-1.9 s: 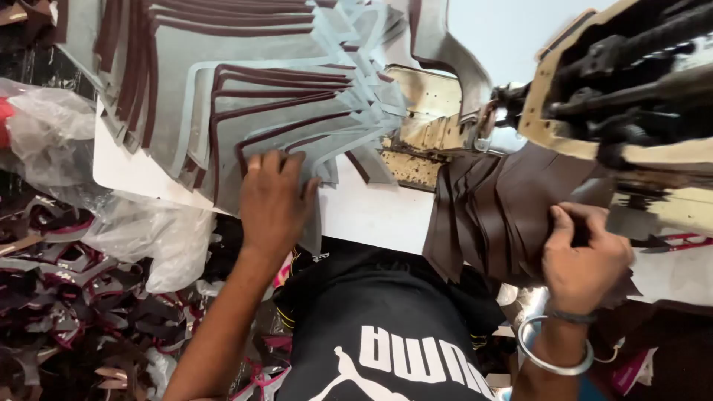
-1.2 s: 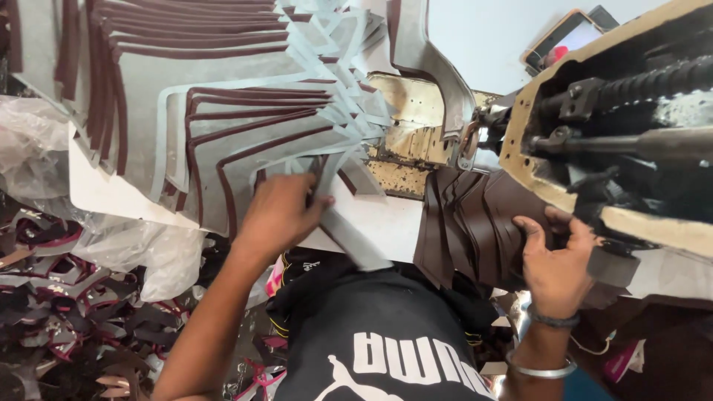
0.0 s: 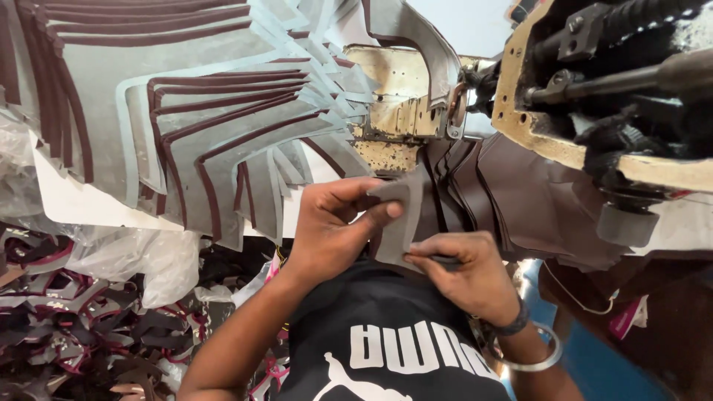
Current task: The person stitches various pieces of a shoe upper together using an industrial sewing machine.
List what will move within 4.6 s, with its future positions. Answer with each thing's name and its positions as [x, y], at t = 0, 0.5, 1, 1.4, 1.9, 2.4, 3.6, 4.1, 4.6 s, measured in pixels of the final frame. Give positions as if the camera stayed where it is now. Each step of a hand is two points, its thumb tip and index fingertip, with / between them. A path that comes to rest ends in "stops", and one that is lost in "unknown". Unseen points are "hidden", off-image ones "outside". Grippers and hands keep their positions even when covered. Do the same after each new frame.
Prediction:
grey L-shaped shoe piece with maroon trim: [399, 221] [412, 232] [402, 227] [418, 182] [428, 107] [434, 77] [443, 45] [431, 54] [431, 54]
brown leather piece: [377, 228] [381, 253] [367, 248] [390, 218] [442, 184] [424, 226] hidden hidden hidden
left hand: [393, 210]/[396, 197] [418, 201]/[426, 168] [434, 150]/[437, 124] [427, 151]/[429, 122] [423, 158]/[418, 145] [391, 162]/[406, 150] [429, 124]/[414, 65] [410, 160]/[401, 101] [406, 164]/[398, 107]
right hand: [412, 260]/[414, 251] [417, 287]/[417, 277] [410, 277]/[409, 262] [437, 228]/[438, 209] [459, 176]/[461, 157] [420, 196]/[429, 187] unknown

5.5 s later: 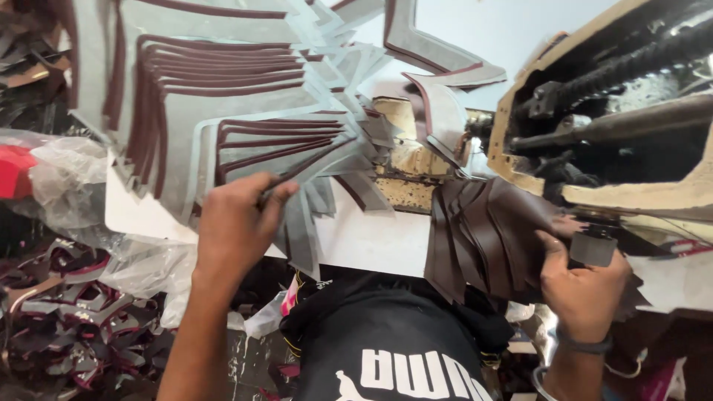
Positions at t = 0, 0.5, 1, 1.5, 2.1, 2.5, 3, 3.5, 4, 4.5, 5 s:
grey L-shaped shoe piece with maroon trim: [292, 195] [436, 236] [436, 235] [433, 246] [431, 258] [434, 239] [461, 149] [466, 142] [458, 116] [455, 87] [446, 105]
brown leather piece: [533, 228] [463, 208] [420, 280] [404, 264] [393, 280] [396, 264] [456, 249] [471, 271] [445, 250] [450, 190] hidden
left hand: [293, 191]/[281, 184] [419, 228]/[419, 216] [422, 254]/[425, 244] [431, 230]/[434, 209] [447, 221]/[454, 189] [450, 181]/[452, 143] [444, 194]/[446, 172] [449, 161]/[438, 112] [432, 200]/[443, 171] [451, 130]/[445, 91] [258, 186]/[252, 163]
right hand: [548, 236]/[552, 228] [461, 251]/[447, 231] [450, 276]/[449, 262] [435, 288]/[438, 279] [426, 322]/[426, 310] [437, 293]/[437, 278] [474, 221]/[473, 203] [464, 199]/[470, 188] [446, 217]/[443, 216] [468, 182]/[461, 180] [548, 227]/[560, 225]

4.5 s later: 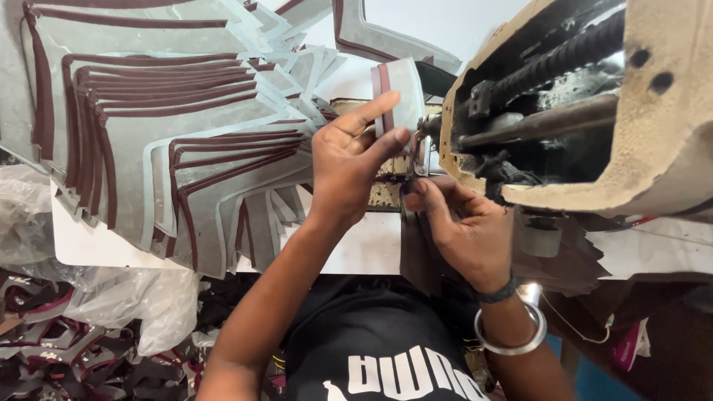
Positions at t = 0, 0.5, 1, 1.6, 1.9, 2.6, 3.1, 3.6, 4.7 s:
grey L-shaped shoe piece with maroon trim: [401, 98] [427, 62] stops
grey L-shaped shoe piece with maroon trim: hidden [217, 201] [274, 221] [396, 241] [398, 258] [395, 233] [410, 137] [406, 142] [382, 67]
brown leather piece: hidden [499, 227] [415, 217] [380, 262] [372, 279] [363, 265] [424, 239] [421, 258] hidden
left hand: [405, 137]/[397, 98] [218, 207]/[208, 183] [273, 206]/[275, 201] [391, 235]/[396, 220] [402, 233]/[407, 202] [405, 163]/[405, 131] [403, 196]/[406, 175] [398, 164]/[384, 117] [402, 140]/[386, 101]
right hand: [428, 186]/[422, 184] [511, 220]/[522, 217] [421, 243]/[426, 238] [413, 284]/[410, 271] [411, 306]/[405, 294] [410, 283]/[406, 266] [435, 213]/[432, 194] [419, 208]/[424, 198] [496, 212]/[518, 214]

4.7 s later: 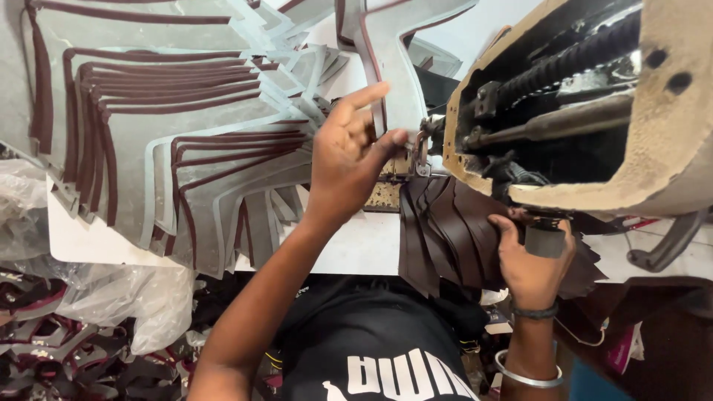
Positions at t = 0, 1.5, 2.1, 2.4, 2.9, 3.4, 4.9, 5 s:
grey L-shaped shoe piece with maroon trim: hidden [390, 260] [399, 207] [386, 235] [391, 261] [395, 237] [404, 131] [402, 131]
brown leather piece: [499, 228] [395, 214] [408, 278] [365, 261] [358, 289] [366, 263] [411, 256] [413, 248]
left hand: [407, 141]/[391, 101] [379, 255]/[384, 245] [380, 222]/[391, 237] [383, 222]/[384, 203] [406, 218]/[410, 195] [408, 175]/[409, 143] [395, 202]/[391, 194] [401, 190]/[394, 186]
right hand: [498, 214]/[520, 216] [419, 252]/[412, 240] [411, 257]/[406, 250] [402, 283]/[401, 273] [392, 325]/[394, 313] [410, 291]/[408, 274] [408, 224]/[402, 228] [414, 213]/[407, 216]

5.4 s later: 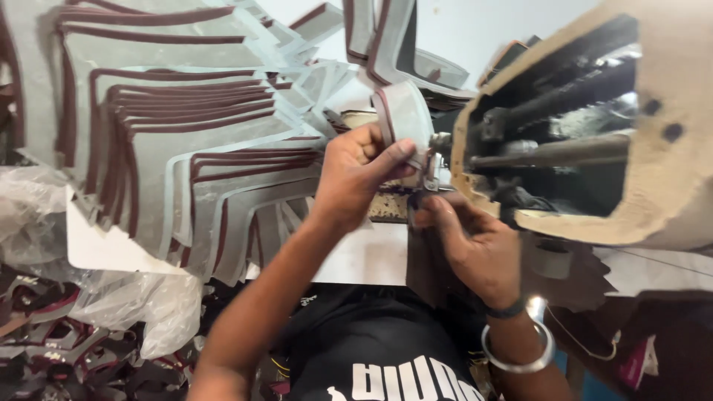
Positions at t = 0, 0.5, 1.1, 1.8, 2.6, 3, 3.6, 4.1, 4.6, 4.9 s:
grey L-shaped shoe piece with maroon trim: [405, 114] [405, 136] stops
grey L-shaped shoe piece with maroon trim: hidden hidden hidden [261, 246] [385, 273] [408, 280] [406, 299] [400, 297] [417, 251] [429, 181]
brown leather piece: hidden hidden hidden [499, 255] [420, 248] [399, 332] [382, 311] [368, 321] [389, 286] [435, 279]
large pile of grey shoe pieces: [198, 147] [206, 146] [210, 145] [199, 192] stops
right hand: [440, 205]/[431, 205] [480, 256]/[505, 241] [491, 264]/[498, 243] [517, 264]/[521, 257] [418, 281]/[415, 269] [423, 322]/[417, 306] [409, 344]/[412, 334] [403, 351]/[403, 335] [432, 296]/[430, 276] [446, 262]/[446, 241]

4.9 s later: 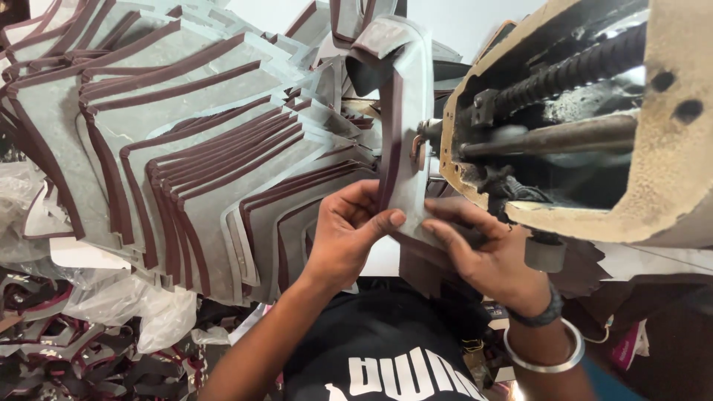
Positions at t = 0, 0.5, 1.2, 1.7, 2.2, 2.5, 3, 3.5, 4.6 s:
grey L-shaped shoe piece with maroon trim: [410, 145] [413, 154] [402, 99] [380, 83] stops
grey L-shaped shoe piece with maroon trim: hidden hidden hidden hidden hidden hidden hidden [267, 201] [380, 249]
brown leather piece: [421, 247] [430, 277] [418, 224] hidden hidden hidden hidden hidden hidden
brown leather piece: hidden hidden hidden [501, 225] [474, 215] [473, 215] [474, 216] [424, 227] [358, 266]
small bunch of grey shoe pieces: [204, 182] [204, 182] [204, 182] [204, 182] [207, 187] [184, 183] [270, 189] [252, 186] [259, 199]
left hand: [399, 216]/[401, 194] [397, 181]/[384, 131] [405, 175]/[406, 131] [318, 191]/[306, 167] [221, 218]/[147, 173] [186, 211]/[140, 180] [273, 221]/[248, 197] [260, 212]/[247, 195] [377, 220]/[378, 206]
right hand: [433, 230]/[432, 209] [424, 220]/[427, 210] [435, 232]/[427, 225] [505, 229]/[520, 233] [477, 236]/[495, 219] [474, 234]/[491, 217] [483, 237]/[498, 223] [434, 247]/[439, 237] [394, 298]/[394, 291]

